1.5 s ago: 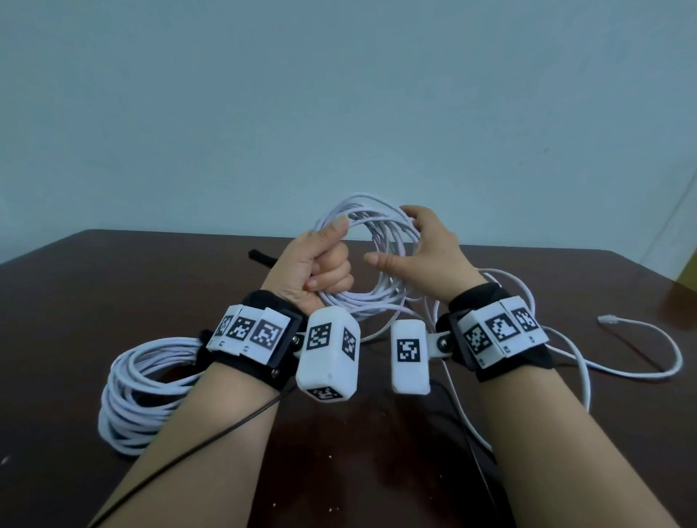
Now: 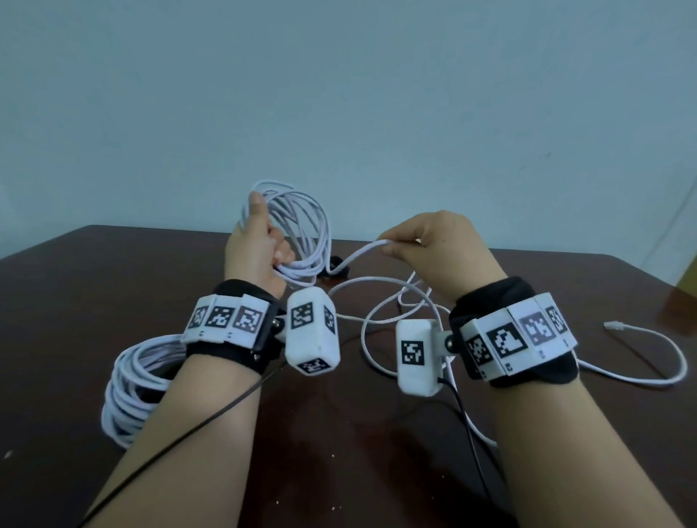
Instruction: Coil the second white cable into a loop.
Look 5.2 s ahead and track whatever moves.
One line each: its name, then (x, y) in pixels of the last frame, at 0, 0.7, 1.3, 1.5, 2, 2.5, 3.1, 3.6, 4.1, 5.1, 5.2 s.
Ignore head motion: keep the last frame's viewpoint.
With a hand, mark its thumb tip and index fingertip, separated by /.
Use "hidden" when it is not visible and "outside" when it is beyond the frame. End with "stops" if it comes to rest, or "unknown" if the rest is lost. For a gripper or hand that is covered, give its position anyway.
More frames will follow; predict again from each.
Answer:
white cable: (292, 232) (371, 255) (295, 216) (286, 214) (317, 229) (376, 256) (375, 256) (343, 233) (269, 222) (338, 236) (345, 241)
left hand: (256, 191)/(266, 226) (372, 218)/(367, 232) (240, 190)/(259, 219) (228, 192)/(250, 220) (281, 193)/(291, 225) (346, 204)/(353, 243) (354, 221)/(339, 248) (284, 194)/(308, 219) (196, 213)/(233, 243) (340, 202)/(336, 230) (348, 207)/(353, 227)
right hand: (379, 241)/(372, 241) (379, 225)/(387, 215) (367, 324)/(375, 265) (361, 297)/(379, 310) (384, 261)/(381, 264) (388, 208)/(401, 220) (376, 243)/(384, 238) (391, 218)/(384, 221) (405, 252)/(396, 256) (363, 262)/(356, 255) (380, 255)/(366, 238)

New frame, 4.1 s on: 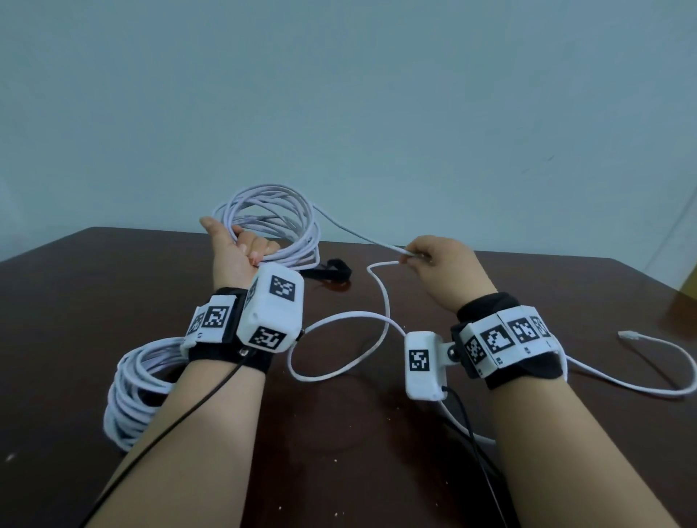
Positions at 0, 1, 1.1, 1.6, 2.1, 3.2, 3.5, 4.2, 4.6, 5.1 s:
white cable: (272, 224) (342, 239) (349, 244) (373, 261) (375, 255) (285, 220) (314, 228) (369, 266) (367, 261) (336, 239)
left hand: (200, 215)/(236, 246) (344, 205)/(339, 233) (352, 211)/(357, 230) (378, 239)/(368, 245) (339, 207)/(342, 242) (238, 188)/(257, 214) (298, 196)/(301, 215) (363, 241)/(349, 248) (348, 225)/(340, 245) (285, 199)/(299, 224)
right hand: (408, 255)/(399, 259) (366, 265)/(360, 258) (383, 258)/(370, 241) (379, 235)/(396, 210) (389, 216)/(382, 243) (381, 272)/(381, 284) (362, 251)/(343, 248) (375, 247)/(404, 210) (396, 215)/(383, 223) (358, 247)/(365, 244)

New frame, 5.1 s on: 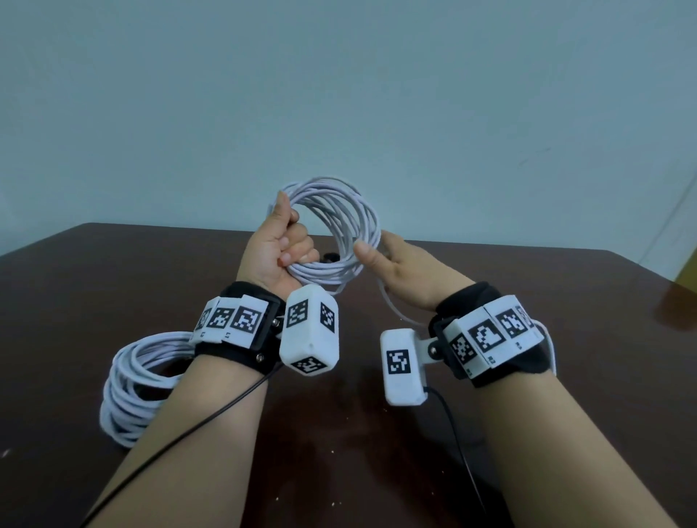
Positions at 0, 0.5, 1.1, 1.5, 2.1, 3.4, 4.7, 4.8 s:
white cable: (331, 232) (286, 224) (299, 228) (291, 228) (295, 230) (349, 254) (362, 271) (363, 271)
left hand: (280, 193)/(293, 217) (236, 194)/(250, 228) (255, 194)/(264, 221) (248, 193)/(258, 226) (262, 194)/(265, 223) (363, 223)/(356, 239) (367, 257)/(371, 239) (369, 258)/(372, 238)
right hand: (353, 240)/(361, 237) (383, 241)/(371, 235) (391, 277)/(371, 278) (401, 227)/(390, 223) (375, 244)/(365, 239) (356, 265)/(373, 246) (361, 275)/(363, 218) (361, 273)/(368, 226)

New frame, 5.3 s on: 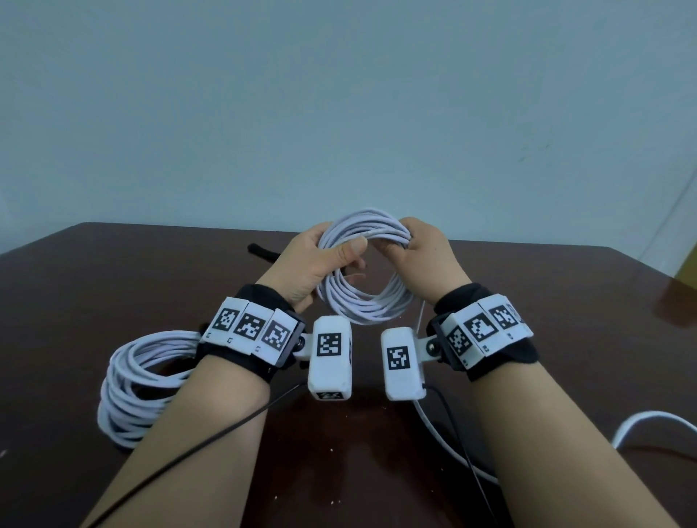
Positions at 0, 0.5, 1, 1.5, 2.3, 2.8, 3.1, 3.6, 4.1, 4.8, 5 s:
white cable: (365, 267) (362, 261) (357, 259) (286, 233) (263, 229) (296, 231) (344, 253) (374, 272) (361, 272) (355, 265) (358, 263)
left hand: (377, 246)/(363, 237) (365, 234)/(361, 236) (325, 215)/(331, 239) (241, 212)/(256, 229) (222, 212)/(239, 226) (269, 205)/(274, 222) (323, 218)/(331, 240) (343, 214)/(362, 245) (346, 232)/(338, 245) (339, 225)/(335, 244) (344, 222)/(337, 242)
right hand: (371, 231)/(392, 250) (373, 226)/(395, 247) (357, 237)/(378, 218) (368, 310)/(371, 277) (351, 315)/(359, 321) (345, 262)/(340, 273) (356, 238)/(350, 247) (371, 222)/(377, 240) (389, 222)/(402, 225) (359, 237)/(371, 239) (365, 229)/(374, 228)

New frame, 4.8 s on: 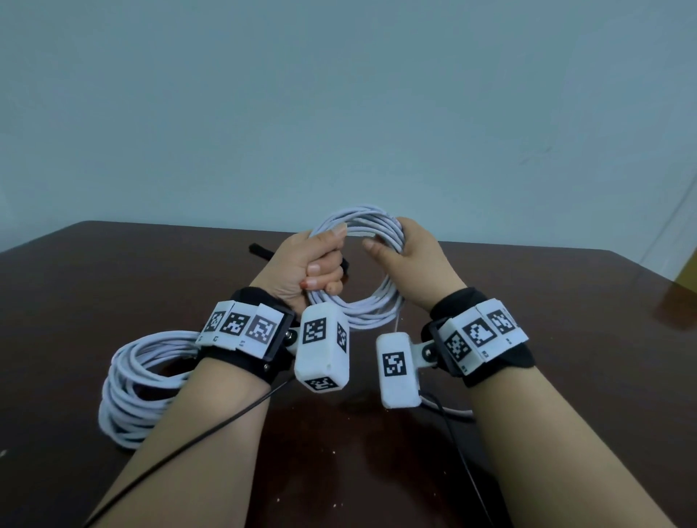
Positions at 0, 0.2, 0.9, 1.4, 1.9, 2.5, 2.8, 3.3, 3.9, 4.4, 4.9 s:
white cable: (358, 267) (362, 265) (310, 232) (291, 236) (314, 236) (306, 237) (324, 235) (329, 233) (343, 256) (343, 260) (338, 260)
left hand: (343, 227)/(339, 245) (349, 223)/(340, 243) (272, 203)/(274, 225) (262, 206)/(263, 223) (302, 207)/(303, 224) (288, 213)/(292, 223) (310, 209)/(317, 212) (308, 200)/(316, 222) (316, 217)/(326, 226) (326, 219)/(327, 236) (323, 231)/(319, 241)
right hand: (363, 239)/(374, 240) (369, 230)/(377, 229) (367, 283)/(376, 255) (373, 270)/(356, 278) (351, 274)/(344, 279) (411, 248)/(395, 232) (381, 265)/(376, 259) (354, 266)/(350, 270) (344, 237)/(365, 244) (337, 324)/(374, 210) (320, 294)/(358, 217)

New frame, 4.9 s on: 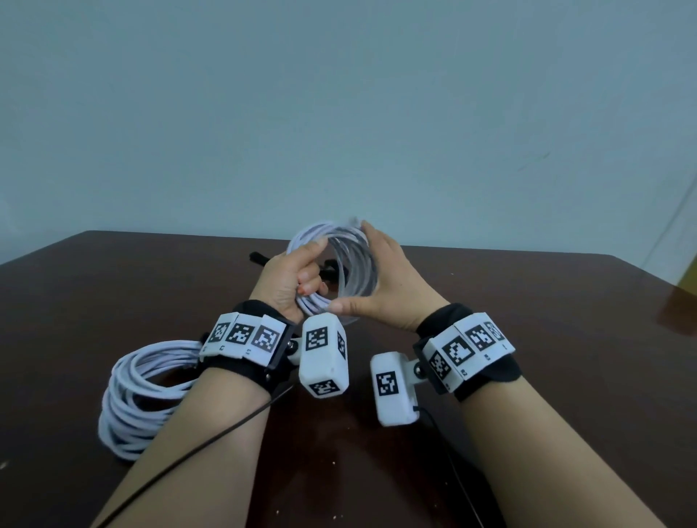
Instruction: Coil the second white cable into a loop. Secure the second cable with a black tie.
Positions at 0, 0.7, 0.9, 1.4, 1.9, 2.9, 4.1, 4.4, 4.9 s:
white cable: (338, 268) (253, 237) (254, 237) (267, 243) (324, 256) (357, 277) (376, 310) (374, 311) (361, 310)
black cable tie: (328, 270) (328, 270) (320, 273) (357, 275) (418, 277) (367, 261) (371, 247) (362, 259) (344, 259)
left hand: (322, 240)/(318, 249) (221, 223)/(222, 246) (222, 224)/(222, 247) (240, 228)/(239, 250) (304, 226)/(295, 239) (352, 240)/(356, 246) (408, 283)/(379, 292) (389, 274)/(372, 284) (372, 259)/(358, 259)
right hand: (320, 302)/(357, 225) (328, 271)/(332, 260) (320, 281)/(327, 256) (330, 302)/(333, 296) (418, 224)/(417, 232) (383, 258)/(365, 251) (385, 248)/(373, 202) (372, 241)/(376, 205) (362, 296)/(362, 233)

